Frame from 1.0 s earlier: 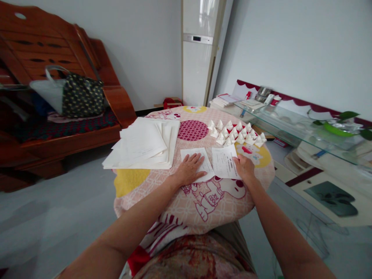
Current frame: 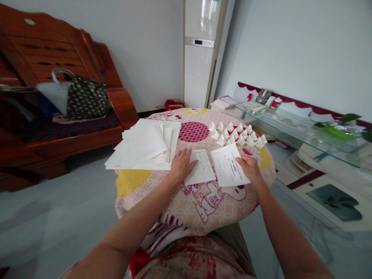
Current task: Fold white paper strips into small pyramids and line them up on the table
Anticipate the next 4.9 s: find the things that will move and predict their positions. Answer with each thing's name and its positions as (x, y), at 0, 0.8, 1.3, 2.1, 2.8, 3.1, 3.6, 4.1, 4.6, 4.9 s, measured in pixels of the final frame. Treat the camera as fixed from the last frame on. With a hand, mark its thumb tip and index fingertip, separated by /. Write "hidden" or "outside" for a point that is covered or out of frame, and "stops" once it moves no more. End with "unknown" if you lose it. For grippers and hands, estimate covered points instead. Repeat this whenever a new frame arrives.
white half sheet with bold printed heading: (230, 165) (226, 173) (218, 162) (214, 156) (202, 159) (201, 156) stops
white half sheet with faint writing: (198, 166) (180, 145) (181, 132) stops
left hand: (197, 161)/(193, 151) (169, 140)/(173, 132) (190, 140)/(194, 136) (193, 143)/(194, 144) (189, 151)/(188, 142) (188, 148)/(187, 142) (193, 175)/(205, 157) (198, 160)/(193, 165) (195, 157)/(194, 157) (195, 157)/(193, 147)
right hand: (237, 159)/(241, 165) (232, 166)/(234, 171) (224, 154)/(228, 159) (219, 147)/(222, 153) (214, 156)/(209, 152) (213, 155)/(208, 155) (217, 157)/(215, 157) (218, 160)/(217, 161) (215, 156)/(218, 160) (215, 154)/(217, 160)

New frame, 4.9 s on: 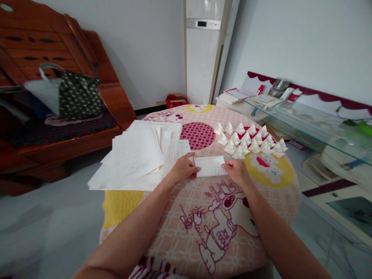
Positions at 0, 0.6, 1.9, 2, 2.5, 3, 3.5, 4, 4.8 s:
left hand: (200, 169)/(196, 155) (196, 171)/(196, 155) (195, 171)/(193, 153) (195, 171)/(193, 153) (195, 171)/(193, 153) (195, 170)/(197, 157) (204, 173)/(211, 170) (207, 177)/(213, 171) (206, 177)/(212, 172)
right hand: (223, 165)/(226, 172) (222, 167)/(224, 174) (222, 167)/(224, 172) (223, 167)/(224, 172) (222, 167)/(224, 172) (222, 167)/(223, 171) (223, 166)/(225, 170) (221, 161)/(220, 164) (214, 178)/(211, 179)

